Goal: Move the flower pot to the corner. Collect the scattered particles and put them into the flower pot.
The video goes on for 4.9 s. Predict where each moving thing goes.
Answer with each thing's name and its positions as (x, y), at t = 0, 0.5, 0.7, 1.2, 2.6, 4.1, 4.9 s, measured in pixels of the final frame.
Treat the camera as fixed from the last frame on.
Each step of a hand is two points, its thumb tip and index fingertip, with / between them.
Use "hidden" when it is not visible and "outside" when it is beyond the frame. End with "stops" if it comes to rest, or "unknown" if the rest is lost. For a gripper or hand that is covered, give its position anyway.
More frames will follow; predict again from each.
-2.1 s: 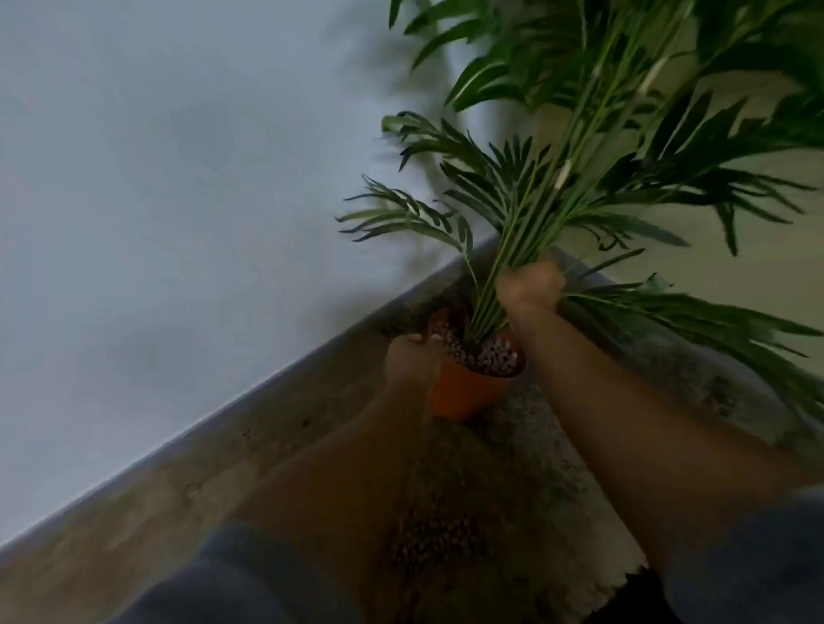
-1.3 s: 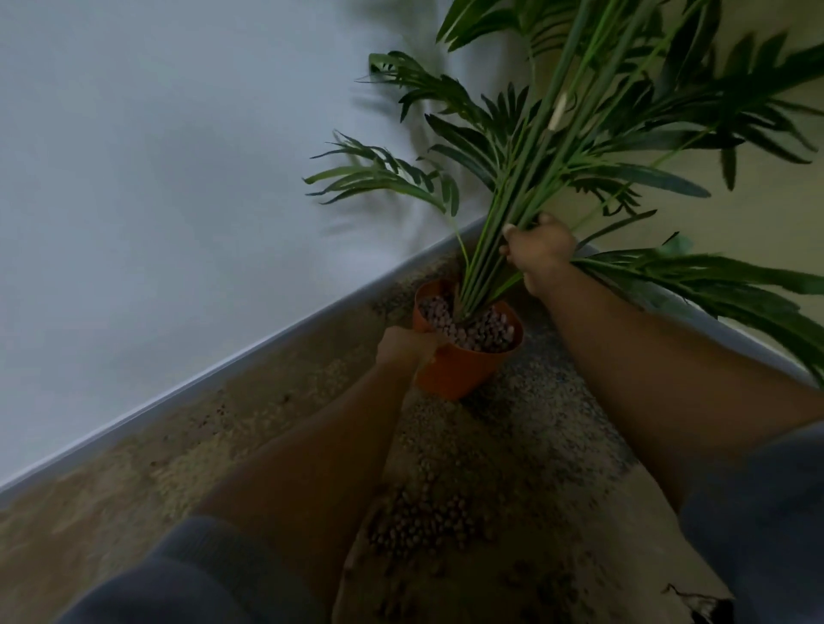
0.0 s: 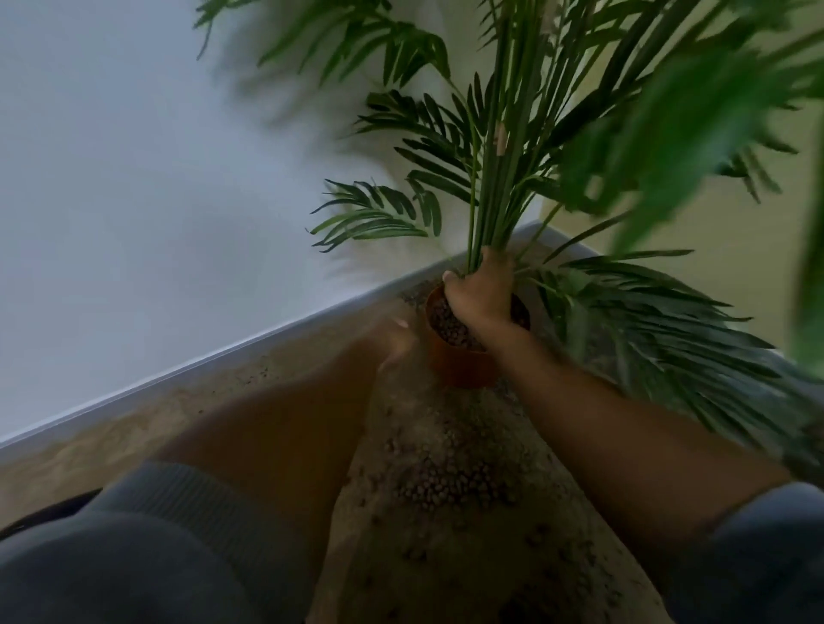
handful of brown clay pebbles: hidden hidden hidden hidden (344, 445) (459, 323) hidden
left hand: (406, 332)/(398, 330) (336, 359)/(336, 357) (332, 371)/(335, 369) (332, 379)/(325, 360) (296, 436)/(292, 438) (424, 303)/(444, 303) (328, 351)/(337, 348)
right hand: (449, 270)/(482, 248) (393, 348)/(397, 338) (380, 373)/(382, 366) (359, 392)/(360, 377) (335, 451)/(335, 438) (481, 313)/(466, 303) (373, 371)/(362, 372)

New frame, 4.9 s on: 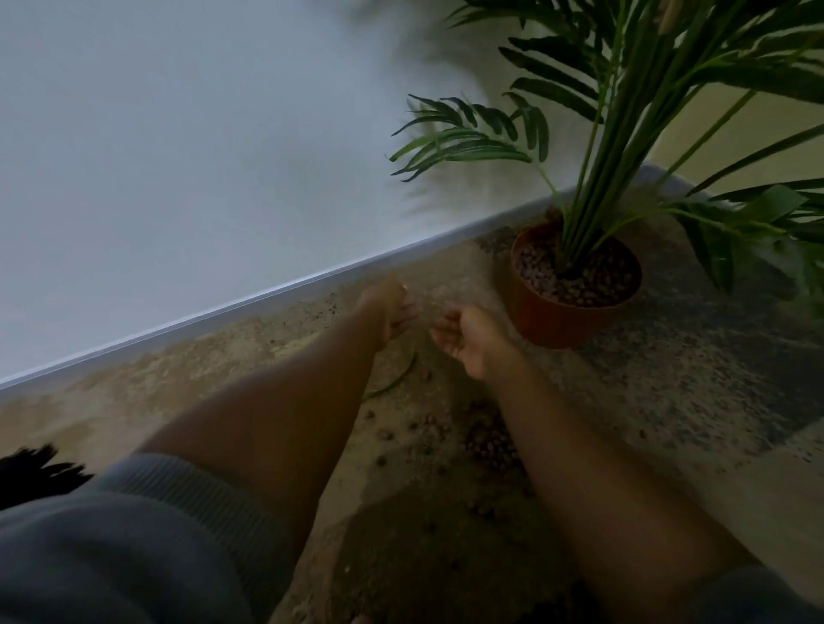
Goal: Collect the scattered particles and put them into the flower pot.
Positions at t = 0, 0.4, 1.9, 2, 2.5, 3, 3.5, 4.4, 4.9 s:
handful of brown clay pebbles: hidden hidden (361, 456) (365, 448) (417, 399) (496, 294) (582, 258) hidden hidden
left hand: (404, 290)/(412, 288) (317, 378)/(316, 383) (347, 414)/(345, 417) (348, 416)/(344, 418) (371, 390)/(385, 393) (476, 275)/(488, 279) (559, 238)/(589, 239) (432, 367)/(433, 370) (441, 415)/(446, 382)
right hand: (451, 315)/(440, 315) (366, 401)/(368, 398) (363, 467)/(364, 461) (367, 456)/(372, 444) (411, 378)/(410, 381) (547, 267)/(531, 269) (614, 250)/(598, 245) (474, 368)/(474, 372) (454, 431)/(456, 388)

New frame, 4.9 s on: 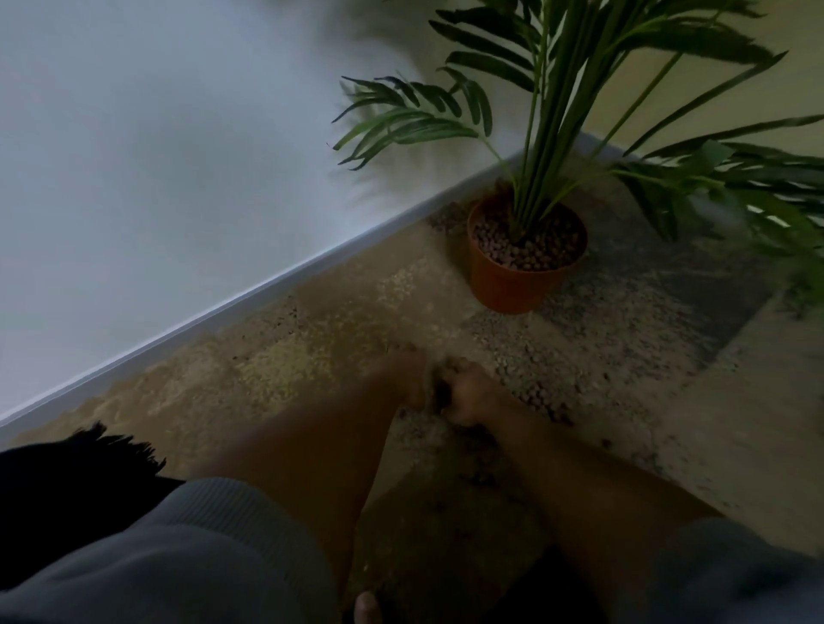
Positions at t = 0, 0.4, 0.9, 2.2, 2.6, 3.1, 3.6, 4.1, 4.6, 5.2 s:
handful of brown clay pebbles: (438, 391) (428, 403) (429, 401) (448, 400) (455, 395) (498, 306) (526, 251) hidden hidden hidden
left hand: (426, 397)/(424, 364) (414, 418)/(419, 377) (418, 422)/(417, 401) (432, 403)/(436, 400) (426, 390)/(443, 381) (468, 278)/(485, 279) (503, 237)/(511, 242) (520, 237)/(536, 230) (468, 321)/(472, 313) (430, 464)/(441, 408)
right hand: (442, 410)/(435, 369) (420, 431)/(417, 388) (429, 414)/(425, 399) (451, 402)/(447, 390) (464, 383)/(459, 383) (524, 289)/(513, 287) (570, 241)/(557, 241) (573, 254)/(550, 251) (511, 351)/(501, 354) (451, 451)/(449, 416)

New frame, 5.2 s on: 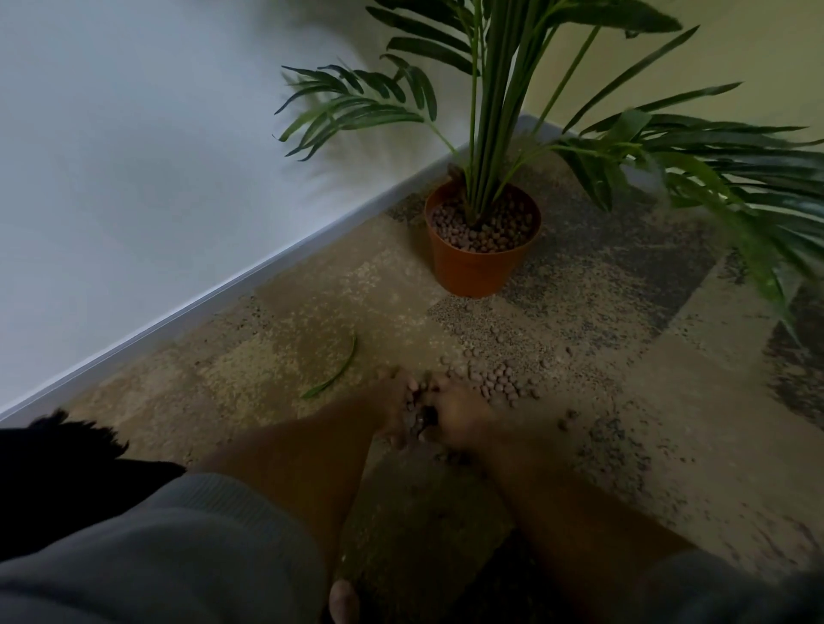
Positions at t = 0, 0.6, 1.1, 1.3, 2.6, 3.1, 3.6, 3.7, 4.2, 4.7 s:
handful of brown clay pebbles: (421, 409) (425, 395) (459, 386) (447, 383) hidden hidden hidden hidden hidden hidden
left hand: (403, 450)/(411, 394) (408, 410)/(409, 407) (428, 393)/(433, 389) (432, 372)/(440, 370) (437, 208)/(460, 218) (442, 297)/(445, 299) (461, 329)/(462, 307) (467, 326)/(472, 305) (474, 314)/(465, 303) (471, 337)/(462, 330)
right hand: (423, 435)/(419, 401) (432, 397)/(429, 391) (454, 366)/(458, 371) (457, 370)/(454, 366) (532, 216)/(509, 217) (498, 300)/(487, 301) (481, 334)/(494, 319) (481, 336)/(484, 330) (464, 362)/(468, 358) (453, 389)/(457, 375)

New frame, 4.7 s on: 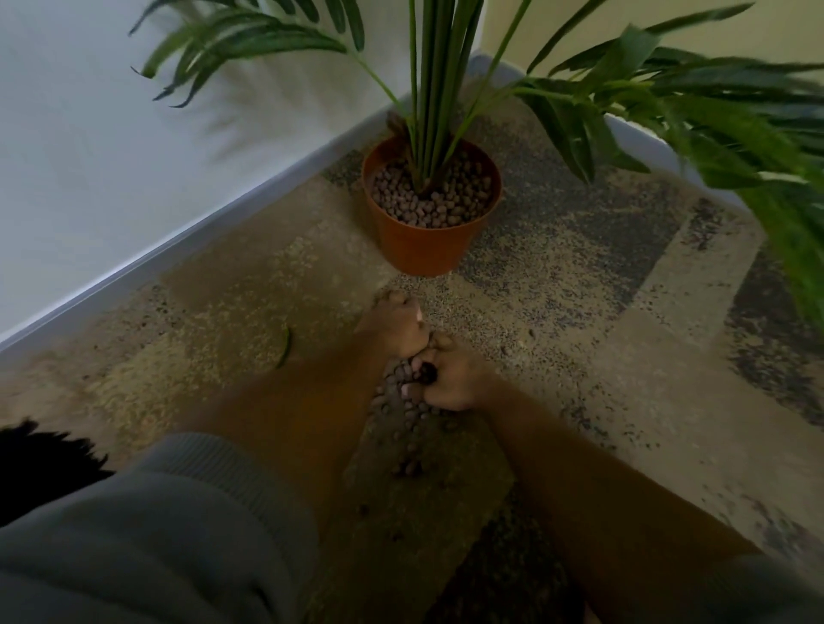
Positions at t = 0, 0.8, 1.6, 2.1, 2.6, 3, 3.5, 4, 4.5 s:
handful of brown clay pebbles: (415, 373) (419, 390) (411, 385) (410, 368) (418, 289) (426, 205) hidden hidden hidden
left hand: (425, 324)/(415, 316) (411, 409)/(405, 387) (391, 384)/(399, 374) (409, 340)/(422, 355) (392, 250)/(409, 251) (382, 181)/(401, 170) (389, 194)/(421, 196) (445, 338)/(439, 322) (476, 390)/(456, 348)
right hand: (406, 389)/(410, 370) (422, 400)/(417, 390) (418, 390)/(409, 387) (421, 348)/(412, 351) (433, 272)/(428, 271) (477, 189)/(451, 176) (481, 211)/(460, 204) (463, 345)/(458, 365) (510, 342)/(524, 322)

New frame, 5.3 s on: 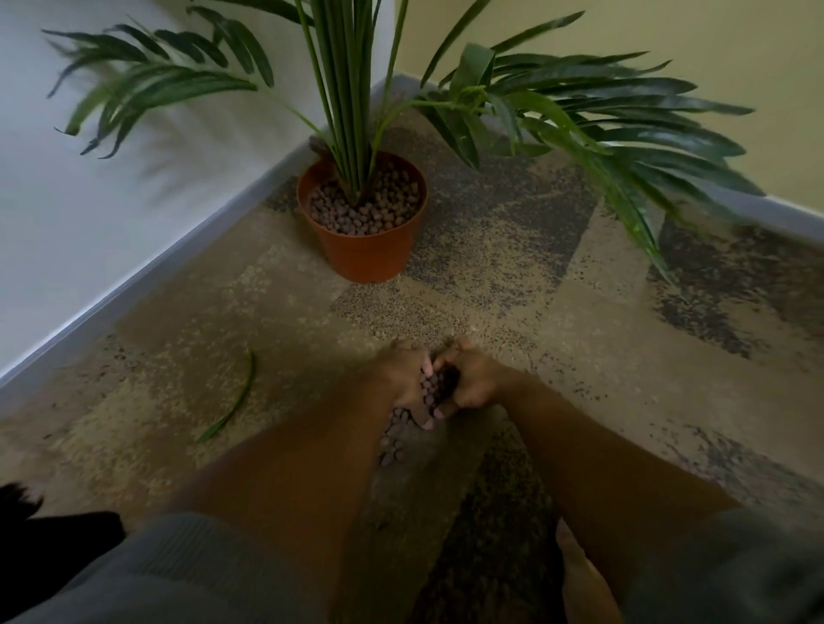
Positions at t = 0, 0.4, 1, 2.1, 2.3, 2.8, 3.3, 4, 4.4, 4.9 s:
handful of brown clay pebbles: (436, 383) (434, 390) (419, 387) (394, 354) (387, 327) (370, 215) (364, 210) hidden hidden hidden
handful of brown clay pebbles: hidden hidden hidden (382, 423) (382, 423) (382, 423) (382, 423) (382, 423) (366, 417) (359, 406)
left hand: (433, 432)/(430, 380) (425, 403)/(424, 396) (414, 390)/(424, 381) (377, 339)/(391, 338) (363, 311)/(374, 307) (320, 201)/(331, 191) (305, 191)/(329, 194) (349, 380)/(342, 373) (348, 442)/(352, 404) (349, 404)/(350, 398)
right hand: (436, 414)/(434, 377) (434, 404)/(426, 386) (420, 390)/(409, 378) (410, 339)/(407, 332) (408, 303)/(396, 299) (407, 195)/(385, 187) (406, 198)/(387, 200) (388, 404)/(403, 365) (390, 445)/(374, 400) (362, 416)/(356, 402)

